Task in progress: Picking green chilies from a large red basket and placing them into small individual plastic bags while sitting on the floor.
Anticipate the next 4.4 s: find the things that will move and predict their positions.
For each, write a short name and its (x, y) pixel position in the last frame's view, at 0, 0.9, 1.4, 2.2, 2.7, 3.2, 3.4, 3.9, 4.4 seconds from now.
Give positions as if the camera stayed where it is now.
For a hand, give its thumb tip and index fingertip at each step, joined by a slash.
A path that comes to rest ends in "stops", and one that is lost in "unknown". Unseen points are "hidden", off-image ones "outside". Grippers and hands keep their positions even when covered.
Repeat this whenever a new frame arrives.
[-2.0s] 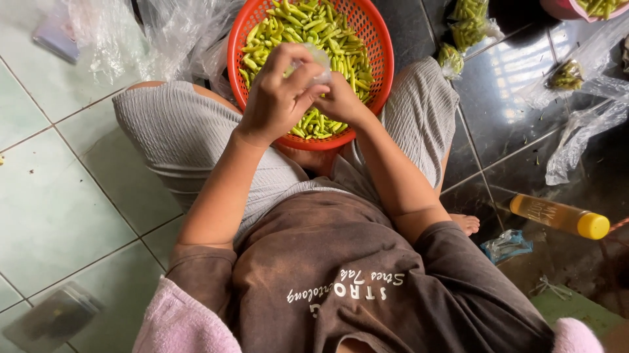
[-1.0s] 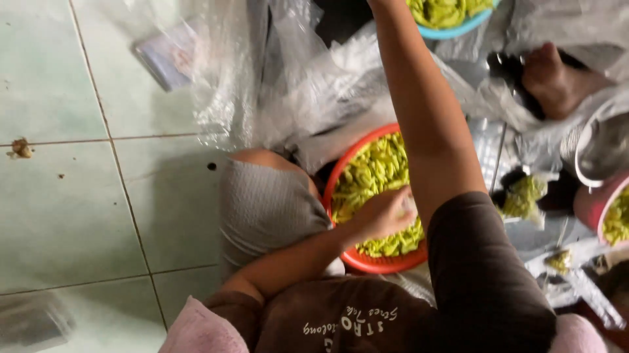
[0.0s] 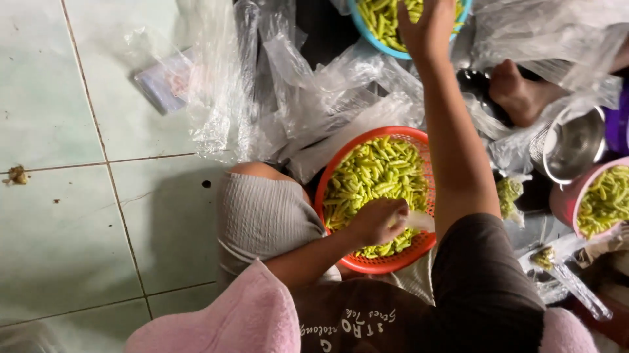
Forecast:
small clear plastic bag of green chilies: (413, 221) (353, 171) (351, 130) (300, 139) (279, 110) (306, 129) (309, 141) (315, 140) (326, 157)
left hand: (401, 226)/(403, 217) (352, 185)/(352, 177) (318, 150)/(325, 150) (314, 154)/(297, 129) (279, 125)/(291, 131) (289, 140)/(288, 133) (295, 139)/(297, 137) (310, 146)/(315, 147) (316, 155)/(321, 152)
right hand: (398, 4)/outside (367, 174)/(362, 170) (369, 122)/(357, 110) (313, 150)/(316, 144) (298, 155)/(299, 145) (308, 142)/(314, 136) (311, 139)/(311, 134) (317, 127)/(305, 133) (318, 146)/(329, 157)

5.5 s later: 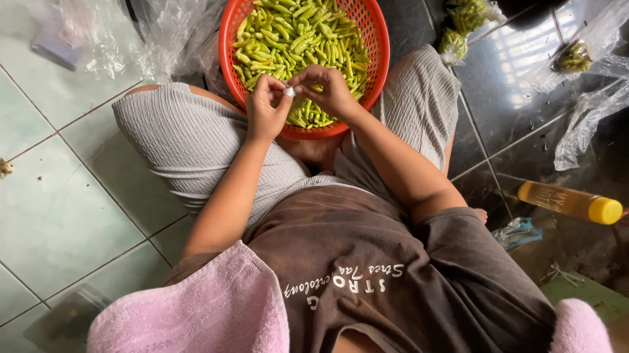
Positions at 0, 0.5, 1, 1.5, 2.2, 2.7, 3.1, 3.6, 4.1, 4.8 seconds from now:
small clear plastic bag of green chilies: (303, 104) (305, 98) (305, 95) (306, 96) (314, 102) (491, 31) (479, 60) stops
left hand: (290, 94)/(283, 89) (286, 97)/(289, 85) (283, 95)/(282, 83) (291, 96)/(290, 86) (279, 83)/(278, 82) (167, 14)/(163, 6) (225, 99)/(224, 100) (243, 103)/(241, 91) (198, 32)/(198, 27) (311, 100)/(282, 73)
right hand: (296, 92)/(292, 85) (294, 95)/(292, 84) (296, 89)/(302, 72) (293, 87)/(299, 75) (304, 76)/(301, 88) (471, 42)/(462, 37) (439, 21)/(433, 9) (427, 24)/(420, 15) (371, 32)/(362, 34) (300, 82)/(301, 81)

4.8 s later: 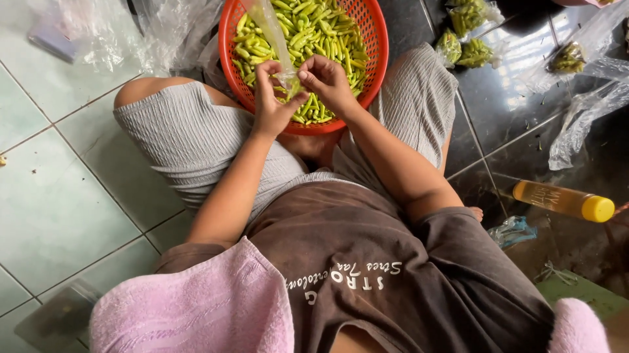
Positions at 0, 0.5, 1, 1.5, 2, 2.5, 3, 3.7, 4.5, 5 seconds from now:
small clear plastic bag: (273, 41) (300, 45) (293, 46) (301, 44) (297, 49) (276, 73) (293, 68) (291, 70) (309, 71) (299, 77)
left hand: (310, 94)/(280, 66) (280, 78)/(280, 72) (299, 84)/(296, 82) (279, 79)/(282, 74) (285, 87)/(290, 76) (276, 85)/(272, 82) (280, 82)/(280, 70) (289, 84)/(291, 71) (301, 85)/(294, 83) (290, 94)/(294, 90)
right hand: (299, 75)/(300, 75) (297, 87)/(300, 72) (299, 77)/(301, 66) (297, 88)/(298, 73) (308, 86)/(305, 70) (295, 93)/(291, 78) (300, 87)/(300, 69) (302, 84)/(298, 65) (328, 60)/(326, 53) (315, 66)/(312, 60)

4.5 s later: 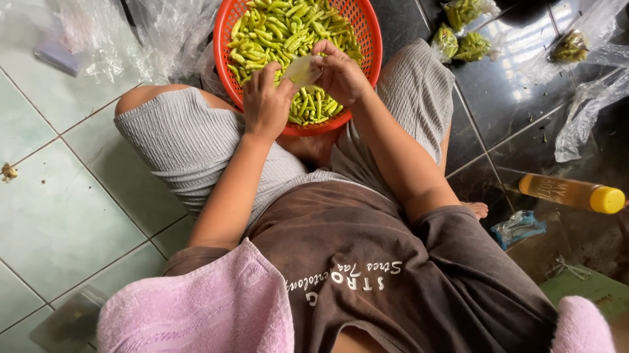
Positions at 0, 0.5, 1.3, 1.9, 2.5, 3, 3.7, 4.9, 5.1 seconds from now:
small clear plastic bag: (302, 72) (292, 77) (291, 68) (282, 58) (284, 59) (283, 61) (294, 72) (293, 76) (296, 72)
few green chilies: hidden hidden hidden hidden hidden (316, 76) (304, 58) hidden hidden
left hand: (295, 85)/(288, 84) (284, 95)/(288, 91) (291, 83)/(282, 65) (283, 82)/(285, 79) (282, 83)/(284, 81) (284, 82)/(285, 83) (296, 86)/(289, 65) (300, 93)/(301, 78) (297, 91)/(300, 93)
right hand: (320, 59)/(318, 52) (308, 66)/(305, 60) (304, 59)/(299, 38) (325, 107)/(309, 68) (325, 110)/(308, 77) (321, 90)/(309, 75) (306, 65)/(301, 54) (299, 71)/(298, 61) (304, 66)/(305, 45)

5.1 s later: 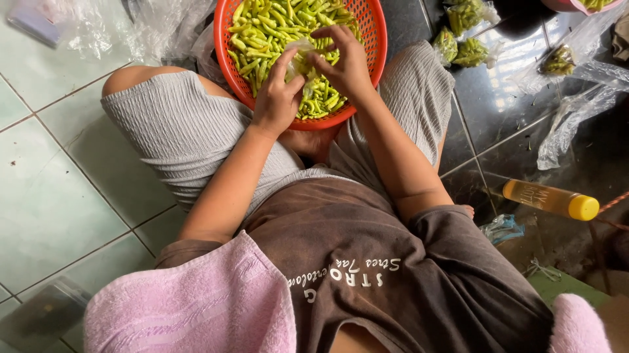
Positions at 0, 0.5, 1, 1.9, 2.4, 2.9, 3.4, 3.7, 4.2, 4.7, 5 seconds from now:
small clear plastic bag: (301, 62) (299, 59) (292, 51) (303, 64) (299, 67) (284, 49) (289, 53) (290, 58) (285, 51) (300, 63) (304, 65)
few green chilies: hidden hidden hidden (334, 39) (310, 65) hidden hidden hidden hidden hidden hidden
few green chilies: hidden hidden hidden hidden hidden hidden hidden hidden (327, 65) (337, 48) (322, 46)
left hand: (300, 82)/(303, 84) (300, 76)/(302, 74) (300, 68)/(292, 74) (301, 83)/(302, 78) (300, 77)/(296, 53) (292, 62)/(290, 70) (291, 74)/(290, 71) (293, 74)/(287, 76) (297, 71)/(291, 77) (300, 88)/(298, 77) (299, 88)/(305, 77)
right hand: (310, 56)/(314, 35) (311, 59)/(315, 52) (333, 84)/(341, 37) (336, 42)/(337, 30) (316, 74)/(300, 47) (319, 88)/(314, 54) (316, 106)/(302, 69) (317, 105)/(305, 76) (329, 80)/(321, 69) (330, 55)/(331, 43) (323, 45)/(328, 31)

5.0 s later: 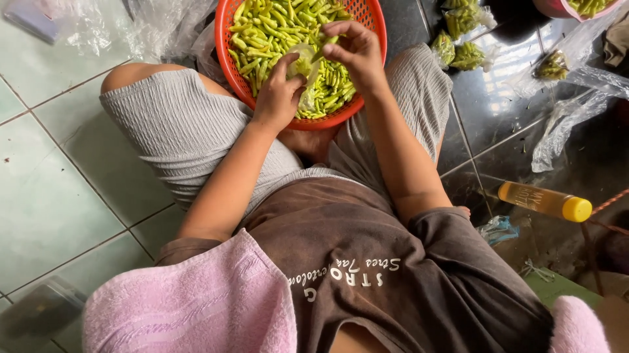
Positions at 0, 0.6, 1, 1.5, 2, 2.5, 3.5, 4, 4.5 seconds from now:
small clear plastic bag: (305, 67) (300, 72) (299, 64) (282, 47) (271, 46) (293, 63) (292, 64) (293, 67) (292, 62)
few green chilies: hidden hidden hidden hidden hidden (339, 46) (309, 73) (302, 71) hidden
left hand: (299, 90)/(305, 79) (306, 83)/(311, 70) (299, 80)/(296, 85) (292, 66)/(289, 70) (282, 66)/(282, 63) (297, 82)/(296, 80) (299, 85)/(302, 80) (299, 87)/(303, 77) (300, 86)/(301, 84)
right hand: (324, 47)/(329, 33) (306, 69)/(306, 57) (309, 61)/(306, 47) (315, 113)/(302, 59) (316, 92)/(305, 73) (330, 55)/(331, 40) (309, 81)/(303, 70) (304, 78)/(299, 66) (307, 68)/(309, 53)

